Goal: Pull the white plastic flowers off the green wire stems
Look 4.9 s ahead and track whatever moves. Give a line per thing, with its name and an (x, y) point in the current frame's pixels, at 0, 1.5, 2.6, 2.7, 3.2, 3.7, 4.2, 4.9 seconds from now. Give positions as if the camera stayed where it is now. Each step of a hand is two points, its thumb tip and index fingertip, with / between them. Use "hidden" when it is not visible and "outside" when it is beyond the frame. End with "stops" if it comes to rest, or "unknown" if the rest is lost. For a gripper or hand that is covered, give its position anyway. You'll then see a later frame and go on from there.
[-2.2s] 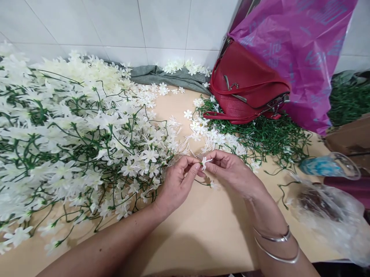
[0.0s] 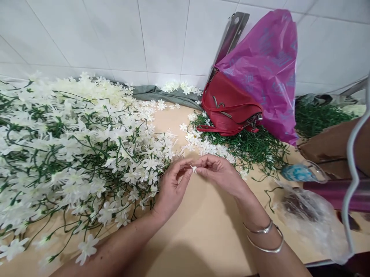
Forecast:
small white plastic flower: (194, 169) (190, 170) (189, 168) (189, 168) (188, 164) (191, 167) (191, 164) (196, 162)
thin white plastic stamen: hidden (199, 160) (199, 159) (198, 160) (192, 166) hidden hidden hidden
left hand: (191, 170)/(192, 163) (191, 169)/(189, 172) (186, 165)/(189, 169) (186, 165)/(189, 167) (186, 164)/(188, 162) (189, 168)/(193, 167) (189, 169)/(191, 164) (193, 172)/(196, 166)
right hand: (196, 167)/(197, 166) (203, 159)/(201, 161) (202, 159)/(205, 160) (201, 159)/(204, 160) (194, 167)/(198, 166) (194, 167)/(199, 166) (192, 163)/(191, 163) (198, 163)/(197, 166)

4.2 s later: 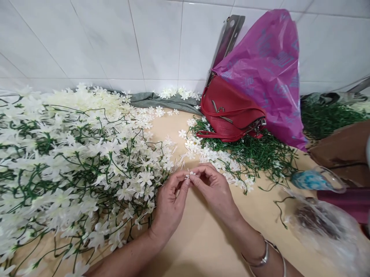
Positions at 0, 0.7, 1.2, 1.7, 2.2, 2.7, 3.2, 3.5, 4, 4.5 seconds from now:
small white plastic flower: (190, 175) (196, 173) (198, 171) (224, 157) (204, 165) (245, 170) (210, 156) (245, 179) (222, 173) (218, 154)
small tangle of green stems and white flowers: hidden (227, 168) (227, 168) (215, 162) (198, 167) (212, 174) (203, 175) (207, 179) (207, 178) (205, 187)
left hand: (189, 181)/(191, 175) (193, 184)/(196, 177) (191, 183)/(190, 173) (190, 182)/(190, 175) (190, 181)/(189, 173) (192, 189)/(198, 177) (195, 197)/(204, 198) (189, 197)/(202, 192) (212, 211)/(216, 210) (201, 188)/(205, 183)
right hand: (192, 175)/(191, 174) (198, 173)/(197, 177) (202, 171)/(203, 175) (224, 159)/(226, 162) (206, 165)/(206, 167) (243, 169)/(245, 171) (210, 155)/(209, 157) (243, 179)/(245, 180) (221, 172)/(222, 175) (221, 155)/(221, 156)

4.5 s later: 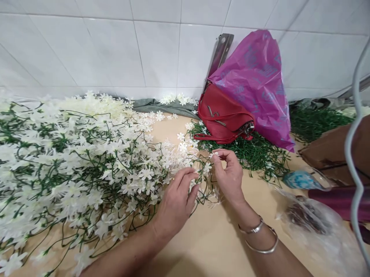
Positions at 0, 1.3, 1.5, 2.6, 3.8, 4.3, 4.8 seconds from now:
small white plastic flower: (213, 155) (205, 163) (195, 167) (200, 163) (203, 162) (215, 156) (214, 156)
small white plastic flower: hidden (192, 158) (193, 158) (198, 160) (187, 153) hidden hidden
small tangle of green stems and white flowers: (200, 183) (191, 194) stops
left hand: (196, 184)/(201, 180) (193, 156)/(191, 160) (192, 158)/(193, 159) (201, 162)/(198, 158) (186, 157)/(186, 150) (202, 179)/(211, 176) (201, 168)/(204, 167)
right hand: (216, 155)/(216, 156) (205, 163)/(206, 165) (197, 168)/(198, 169) (204, 164)/(203, 167) (204, 162)/(206, 163) (216, 155)/(218, 156) (213, 156)/(216, 157)

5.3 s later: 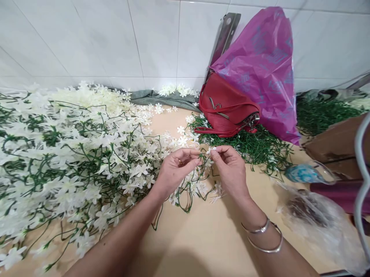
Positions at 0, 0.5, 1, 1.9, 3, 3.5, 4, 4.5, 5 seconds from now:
small white plastic flower: (212, 152) (204, 159) (203, 162) (201, 162) (197, 155) hidden hidden hidden hidden
branched green wire stem: (203, 158) (199, 158) (199, 158) (197, 158) (197, 161) (199, 159) (212, 157) (207, 158) (199, 162)
left hand: (200, 160)/(198, 155) (194, 160)/(196, 158) (196, 163)/(199, 164) (197, 163)/(198, 165) (194, 158)/(193, 154) (186, 155)/(189, 158) (186, 153)/(187, 150) (185, 153)/(186, 149) (177, 149)/(180, 145)
right hand: (211, 150)/(214, 152) (202, 158)/(204, 160) (201, 161)/(204, 164) (199, 162)/(201, 165) (204, 154)/(204, 156) (206, 157)/(208, 159) (222, 151)/(219, 150) (207, 161)/(209, 166) (185, 169)/(181, 167)

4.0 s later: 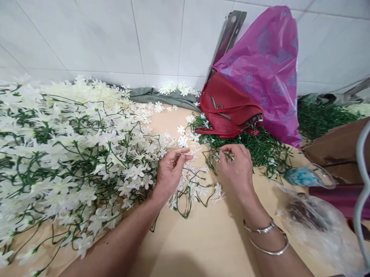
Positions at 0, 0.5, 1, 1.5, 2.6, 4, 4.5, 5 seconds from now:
branched green wire stem: (213, 158) (208, 159) (200, 163) (202, 160) (210, 155) (195, 158) (197, 154) (197, 155)
left hand: (187, 153)/(188, 151) (186, 153)/(187, 149) (178, 149)/(181, 145) (195, 160)/(200, 154) (188, 155)/(189, 153) (193, 159)/(196, 157) (194, 159)/(198, 158) (187, 150)/(187, 145)
right hand: (223, 152)/(220, 151) (208, 162)/(209, 167) (185, 169)/(180, 168) (204, 156)/(205, 157) (214, 158)/(213, 161) (198, 160)/(200, 167) (200, 157)/(201, 154) (203, 162)/(205, 164)

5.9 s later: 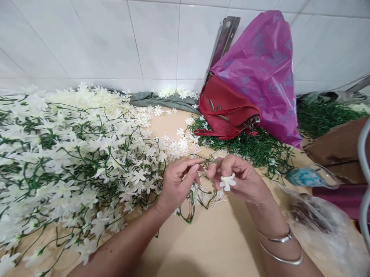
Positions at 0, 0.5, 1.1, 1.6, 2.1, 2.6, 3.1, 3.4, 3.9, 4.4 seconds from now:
small white plastic flower: (227, 182) (209, 161) (208, 163) (204, 163) (200, 162) (199, 162) (201, 165) (199, 164) (204, 166) (204, 167)
left hand: (198, 166)/(204, 163) (194, 158)/(194, 160) (195, 159)/(193, 166) (199, 162)/(198, 166) (197, 161)/(197, 167) (197, 161)/(196, 167) (201, 164)/(200, 170) (200, 165)/(198, 171) (199, 165)/(201, 172) (200, 167)/(202, 174)
right hand: (225, 179)/(225, 178) (208, 160)/(209, 160) (208, 163)/(208, 163) (204, 164)/(204, 164) (199, 163)/(201, 165) (197, 162)/(200, 164) (201, 165)/(203, 168) (198, 164)/(202, 168) (206, 163)/(203, 164) (202, 167)/(205, 170)

